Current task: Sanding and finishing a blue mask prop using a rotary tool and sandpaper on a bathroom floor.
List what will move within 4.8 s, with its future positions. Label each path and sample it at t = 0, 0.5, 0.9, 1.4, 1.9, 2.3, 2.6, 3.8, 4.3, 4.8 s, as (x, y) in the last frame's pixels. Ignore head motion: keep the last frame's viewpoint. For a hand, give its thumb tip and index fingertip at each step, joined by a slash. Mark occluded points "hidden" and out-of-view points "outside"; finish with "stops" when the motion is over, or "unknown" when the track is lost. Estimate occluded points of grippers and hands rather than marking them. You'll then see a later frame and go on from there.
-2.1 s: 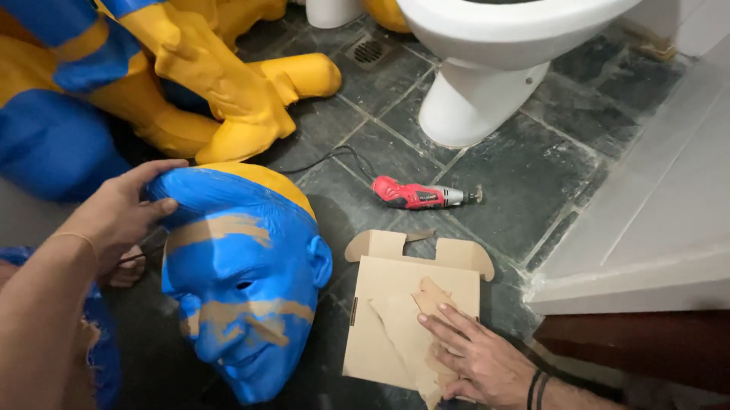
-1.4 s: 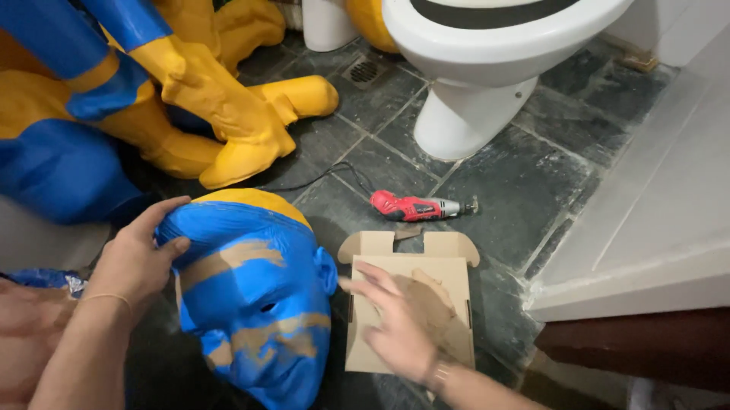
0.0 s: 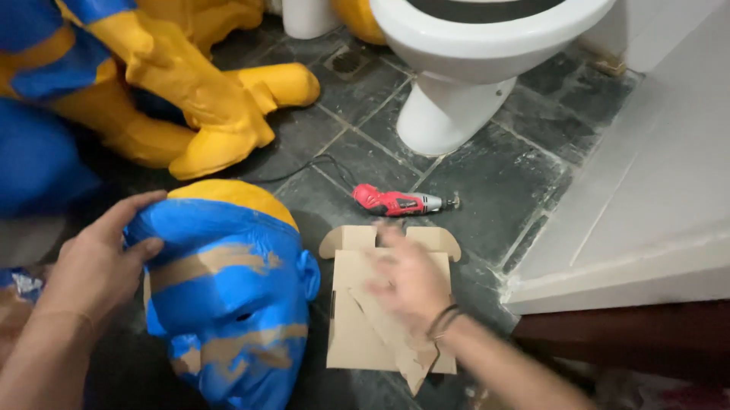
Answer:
blue and yellow head mask: (226, 294) (216, 300) (211, 301) (218, 303) (217, 297) (218, 294) (218, 295) (226, 299) stops
flat cardboard box with flaps: (388, 303) (372, 319) (370, 329) (383, 332) (387, 325) stops
left hand: (162, 247)/(153, 195) (152, 252)/(143, 201) (150, 249)/(140, 198) (149, 252)/(138, 202) (146, 249)/(137, 196) (150, 247)/(142, 195) (152, 248)/(143, 195) (167, 244)/(158, 194) stops
right hand: (364, 292)/(363, 257) (425, 355)/(402, 286) (442, 382)/(397, 304) (449, 389)/(419, 341) (319, 316)/(301, 268) (284, 290)/(285, 255) (274, 299)/(268, 261) (260, 265)/(260, 234) (249, 269)/(254, 239) (277, 271)/(272, 253)

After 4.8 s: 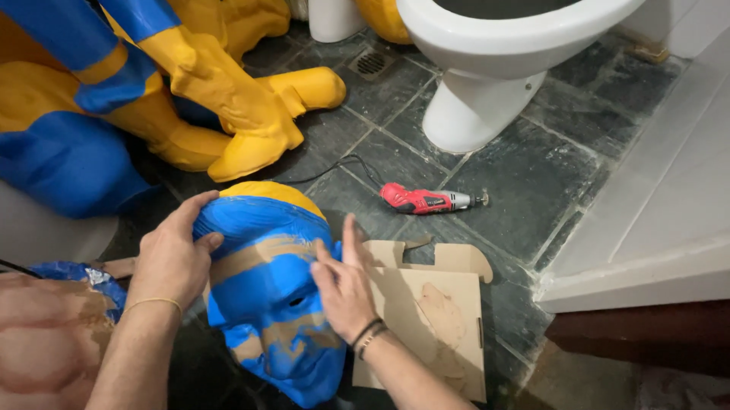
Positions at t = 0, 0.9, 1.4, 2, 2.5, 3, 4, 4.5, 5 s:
blue and yellow head mask: (271, 289) (272, 286) (279, 287) (279, 285) (277, 287) (277, 285) (281, 290) (286, 309) (288, 301)
flat cardboard box with flaps: (422, 323) (422, 323) (409, 332) (398, 334) (385, 339) stops
torn cardboard scrap: (428, 347) (414, 347) (408, 332) (398, 358) (399, 335) (416, 298) (465, 297) (476, 277) (474, 274)
left hand: (220, 239)/(211, 193) (219, 239)/(206, 192) (219, 240)/(207, 194) (219, 240)/(207, 195) (216, 240)/(205, 197) (218, 239)/(205, 194) (223, 259)/(217, 210) (251, 338)/(241, 281) (275, 334)/(260, 266)
right hand: (317, 265)/(312, 248) (458, 404)/(418, 366) (419, 375)/(400, 363) (385, 334)/(373, 327) (411, 335)/(405, 319) (433, 297)/(431, 285) (477, 297)/(479, 281) (491, 270)/(492, 253) (487, 270)/(496, 258)

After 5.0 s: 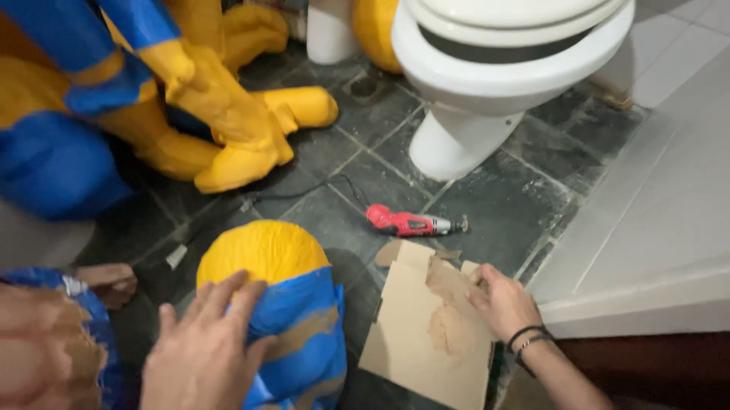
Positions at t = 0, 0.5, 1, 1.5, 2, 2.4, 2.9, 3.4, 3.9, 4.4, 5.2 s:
blue and yellow head mask: (277, 313) (272, 275) (245, 262) (255, 298) (251, 303) (233, 335) stops
torn cardboard scrap: (459, 294) (457, 297) (453, 283) (450, 273) (454, 281) (471, 289) (485, 281) (461, 287) (451, 305) (497, 307) (500, 298)
left hand: (269, 347)/(259, 280) (276, 317)/(280, 255) (196, 290)/(179, 253) (169, 365)/(157, 319) (233, 354)/(211, 292) (407, 371)/(398, 343) (435, 385)/(402, 357) (440, 394)/(405, 360) stops

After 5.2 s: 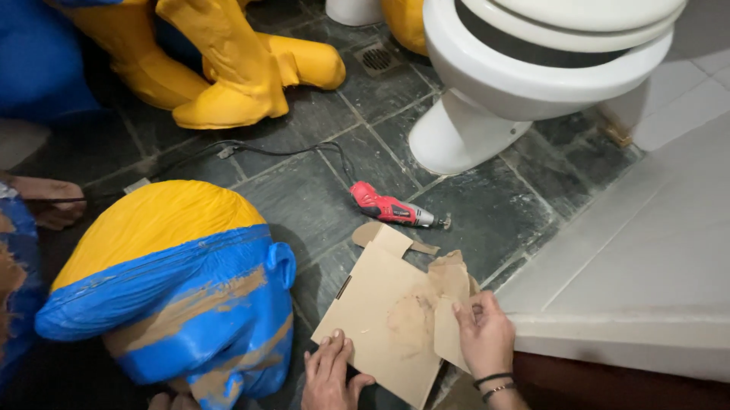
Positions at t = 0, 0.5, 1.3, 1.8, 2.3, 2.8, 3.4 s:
flat cardboard box with flaps: (388, 314) (385, 314) (421, 287) stops
torn cardboard scrap: (452, 305) (418, 290) (460, 333) (481, 325) (439, 323) (393, 321) (389, 307)
left hand: (370, 381)/(348, 341) (372, 381)/(348, 344) (395, 376)/(380, 353) unknown
right hand: (450, 305)/(462, 307) (432, 297)/(436, 292) (450, 328)/(448, 319) (485, 321)/(461, 306) (442, 358)/(416, 340) (447, 324)/(430, 317) (411, 334)/(411, 337)

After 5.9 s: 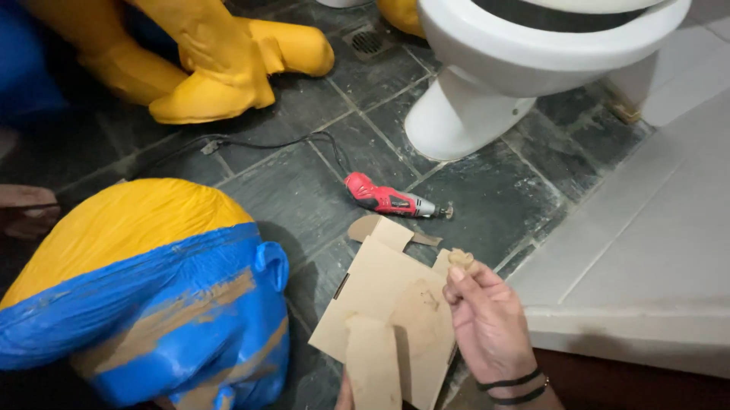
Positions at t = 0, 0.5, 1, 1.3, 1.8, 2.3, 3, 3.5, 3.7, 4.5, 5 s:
blue and yellow head mask: (154, 294) (154, 294) (154, 294) (154, 294) (190, 308) (189, 285) (184, 270) (186, 270) (184, 274) (175, 269) (166, 269)
torn cardboard scrap: hidden hidden (381, 367) (388, 328) (401, 336) stops
right hand: (459, 271)/(456, 271) (429, 347)/(440, 298) (467, 333)/(485, 283) (447, 332)/(458, 285) (314, 266)/(279, 249) (337, 328)/(305, 291) (284, 314)/(275, 272) (314, 324)/(283, 283) (303, 330)/(276, 285) (293, 305)/(282, 269) (256, 345)/(221, 304)

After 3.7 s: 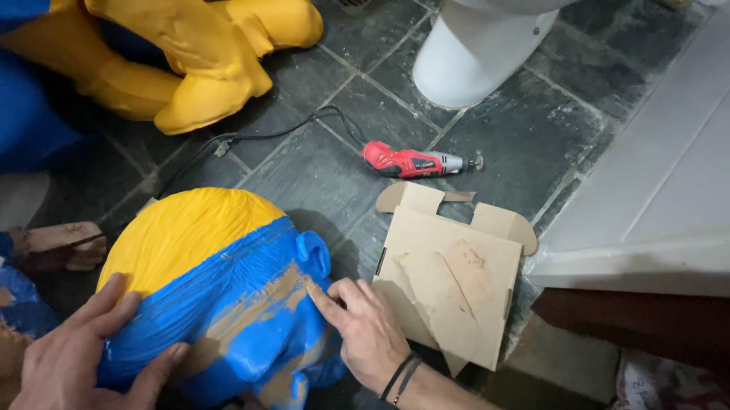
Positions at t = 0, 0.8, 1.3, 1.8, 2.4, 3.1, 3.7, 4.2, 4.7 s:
blue and yellow head mask: (217, 294) (209, 294) (201, 296) (198, 305) (187, 304) (193, 312) (195, 308) (208, 290) (221, 286)
left hand: (175, 349)/(125, 303) (169, 348)/(116, 304) (166, 350)/(115, 308) (163, 355)/(114, 309) (157, 356)/(107, 309) (161, 356)/(111, 309) (161, 352)/(115, 307) (172, 342)/(126, 320) (187, 342)/(139, 313)
right hand: (344, 324)/(308, 288) (329, 303)/(310, 270) (303, 353)/(259, 322) (292, 357)/(245, 335) (258, 364)/(243, 313) (295, 293)/(350, 232) (287, 298)/(341, 232) (373, 331)/(343, 291) (377, 329)/(337, 289)

